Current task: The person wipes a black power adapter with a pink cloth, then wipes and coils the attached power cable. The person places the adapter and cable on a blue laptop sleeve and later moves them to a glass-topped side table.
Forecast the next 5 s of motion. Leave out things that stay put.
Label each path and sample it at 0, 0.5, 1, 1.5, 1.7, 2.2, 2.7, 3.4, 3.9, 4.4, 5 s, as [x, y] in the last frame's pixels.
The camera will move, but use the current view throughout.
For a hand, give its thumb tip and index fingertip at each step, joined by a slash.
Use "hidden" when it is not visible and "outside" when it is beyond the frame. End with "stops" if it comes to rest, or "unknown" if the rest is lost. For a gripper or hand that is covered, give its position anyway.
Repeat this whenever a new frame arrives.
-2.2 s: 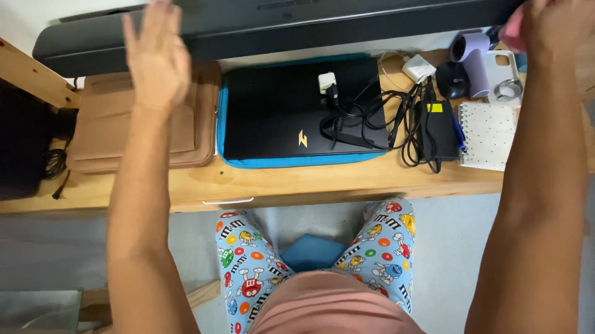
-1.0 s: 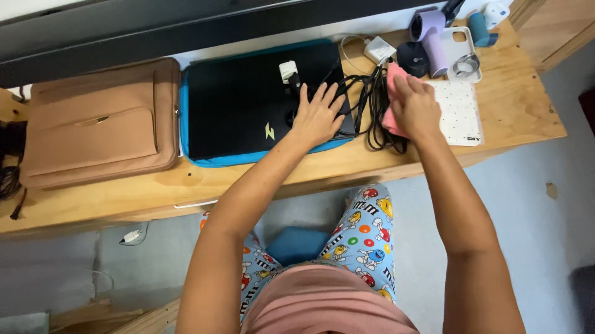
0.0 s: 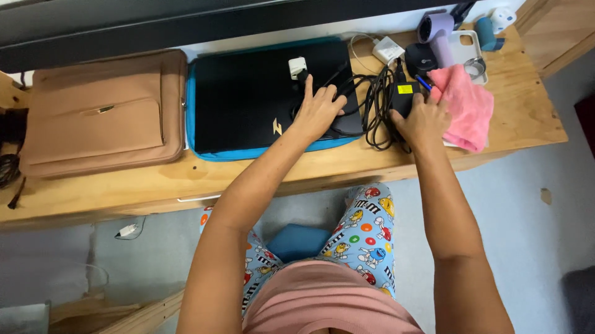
pink cloth: [464, 107] [464, 107] [464, 107] [464, 107] [464, 107] [447, 100] [487, 34] [284, 117] [283, 140] [281, 161] [278, 157]
black power adapter: [406, 107] [401, 102] [342, 82] [342, 94] [329, 105] [297, 136] [302, 137] [302, 156] [298, 140] [291, 138] [286, 135]
black power cable with white plug: [351, 104] [324, 109] [250, 104] [223, 105] [217, 116] [204, 134] [217, 138] [231, 130] [225, 125] [211, 126] [197, 129]
left hand: [344, 110]/[338, 104] [318, 107]/[318, 100] [237, 94]/[233, 90] [270, 108]/[270, 97] [310, 117]/[314, 106] [265, 127]/[306, 113] [269, 127]/[309, 120] [280, 139]/[296, 133] [275, 131]/[291, 123] [263, 129]/[277, 112] [262, 130]/[266, 108]
right hand: [392, 116]/[417, 103] [384, 114]/[413, 84] [327, 99]/[350, 69] [325, 116]/[347, 88] [313, 129]/[332, 100] [446, 97]/[460, 95] [488, 52]/[504, 28] [279, 142]/[270, 113] [275, 170]/[270, 138] [271, 188]/[268, 156] [272, 183]/[269, 151]

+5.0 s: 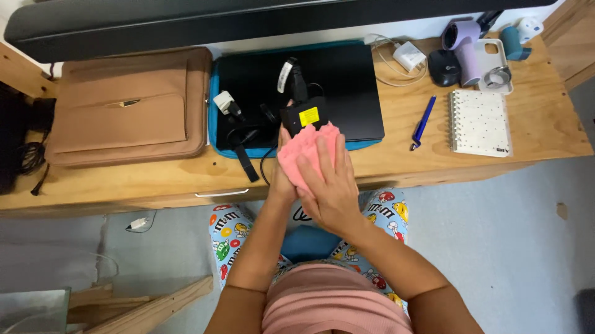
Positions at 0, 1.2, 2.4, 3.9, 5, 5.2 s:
pink cloth: [307, 156] [303, 155] [275, 184] [274, 173] [265, 127] [264, 148]
black power adapter: [311, 135] [306, 129] hidden [274, 142] [297, 169] [296, 169]
black power cable with white plug: [260, 122] [259, 119] [255, 128] [249, 126] [242, 128] [236, 131]
left hand: [290, 128]/[294, 107] [293, 133]/[294, 116] [256, 152]/[292, 131] [255, 156]/[278, 138] [265, 153]/[278, 147] [255, 144]/[273, 131]
right hand: [299, 182]/[298, 149] [297, 185]/[294, 154] [278, 199]/[273, 155] [275, 205]/[262, 172] [268, 139]/[260, 92] [265, 173]/[259, 128]

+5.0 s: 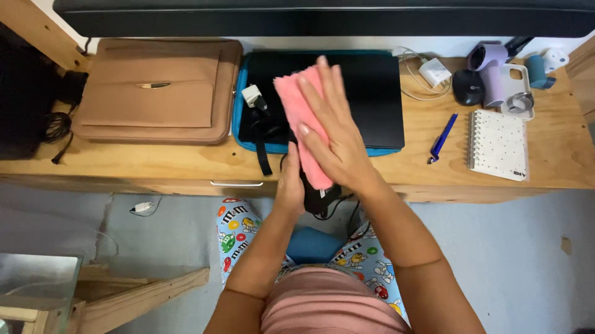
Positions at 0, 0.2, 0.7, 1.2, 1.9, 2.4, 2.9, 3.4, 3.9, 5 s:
pink cloth: [305, 116] [302, 137] [311, 123] [312, 168] [327, 173] [358, 182] [356, 192] [312, 131] [352, 116] [341, 144]
black power adapter: [316, 167] [315, 166] [310, 164] [312, 135] [316, 140] [360, 133] [363, 140] [366, 136] [353, 162] [338, 131]
black power cable with white plug: [268, 121] [264, 122] [267, 123] [275, 116] [278, 117] [291, 121] [294, 121] [316, 195] [284, 121] [288, 118]
left hand: [289, 146]/[298, 144] [281, 136]/[298, 127] [287, 150]/[306, 140] [300, 138]/[310, 127] [298, 124]/[299, 94] [336, 140]/[321, 110] [329, 146]/[323, 117] [297, 145]/[281, 123] [367, 158]/[373, 114] [373, 163]/[384, 137]
right hand: [301, 131]/[301, 84] [293, 163]/[295, 118] [308, 138]/[308, 94] [306, 189]/[310, 153] [305, 187]/[336, 124] [351, 156]/[372, 107] [371, 110]/[363, 105] [388, 106]/[360, 109] [360, 137]/[341, 132] [364, 128]/[348, 117]

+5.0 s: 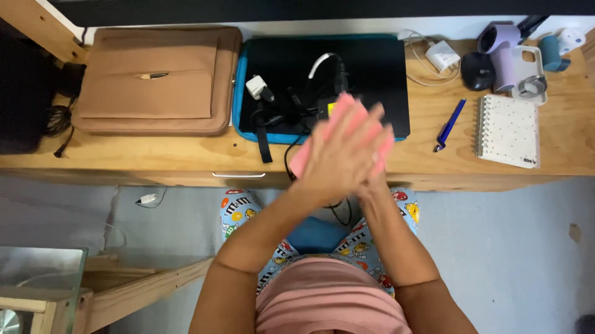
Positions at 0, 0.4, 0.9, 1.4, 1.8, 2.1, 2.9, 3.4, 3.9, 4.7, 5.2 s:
pink cloth: [344, 137] [356, 146] [330, 123] [297, 130] [291, 126] [343, 136] [389, 158] [384, 123] [400, 104] [280, 137] [375, 80]
black power adapter: [339, 125] [362, 123] [409, 133] [440, 119] [434, 123] [429, 130] stops
black power cable with white plug: [288, 111] [295, 109] [345, 94] [364, 89] [365, 86] [365, 86] [356, 86] [338, 71] [253, 125] [359, 108] [264, 81]
left hand: [377, 157]/[388, 129] [387, 188]/[392, 145] [335, 126]/[337, 103] [301, 118]/[300, 96] [289, 112]/[294, 91] [343, 121]/[355, 101] [312, 78]/[309, 74] [235, 55]/[243, 55] [29, 106]/[52, 91] [238, 113]/[238, 126] unknown
right hand: [368, 120]/[351, 108] [388, 126]/[374, 112] [412, 119]/[402, 103] [447, 102]/[452, 99] [442, 107]/[442, 106] [433, 104]/[437, 95] [386, 162]/[369, 138] [375, 118]/[370, 90] [405, 100]/[400, 70] [278, 151]/[278, 72] [375, 88]/[374, 62]

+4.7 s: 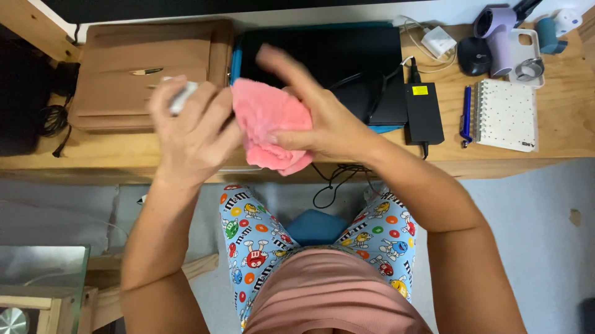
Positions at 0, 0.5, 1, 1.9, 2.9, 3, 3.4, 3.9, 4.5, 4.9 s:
pink cloth: [272, 125] [367, 66] [437, 35] [365, 53] [399, 92] [384, 105] [355, 141] [316, 185] [357, 170] [331, 184]
black power cable with white plug: [349, 88] [255, 70] [294, 82] [360, 102] [340, 81] [345, 82] [345, 82] [297, 163] [260, 186] [293, 169]
right hand: [271, 140]/[268, 59] [368, 75]/[366, 48] [443, 39]/[448, 18] [364, 71]/[365, 35] [399, 109]/[401, 72] [385, 120]/[387, 89] [355, 154]/[359, 122] [308, 200]/[314, 162] [357, 177]/[366, 165] [340, 201]/[332, 183]

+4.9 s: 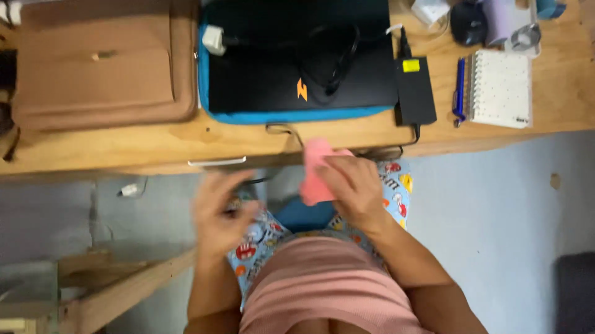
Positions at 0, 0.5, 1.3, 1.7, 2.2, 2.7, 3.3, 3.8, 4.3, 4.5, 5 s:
pink cloth: [321, 172] [311, 199] [305, 180] [362, 135] [402, 116] [518, 51] [546, 72] stops
black power adapter: [415, 91] [415, 91] [415, 91] [415, 91] [415, 91] [415, 91] [410, 87] [443, 79] [456, 73] [493, 52] [412, 12]
black power cable with white plug: [274, 162] [285, 179] [264, 157] [250, 159] [237, 131] [295, 91] [331, 66] [322, 68] [324, 98] [320, 105] [325, 123]
left hand: [255, 200]/[242, 174] [310, 213]/[305, 158] [287, 167]/[285, 168] [17, 222]/[25, 197] [17, 160]/[22, 149] unknown
right hand: [331, 188]/[321, 168] [316, 216]/[305, 209] [300, 201]/[308, 164] [356, 130]/[362, 123] [394, 114]/[402, 100] [468, 69]/[523, 34] [389, 112]/[429, 68] [427, 109]/[475, 56] [422, 104]/[501, 76] [434, 83]/[528, 66] [369, 42]/outside

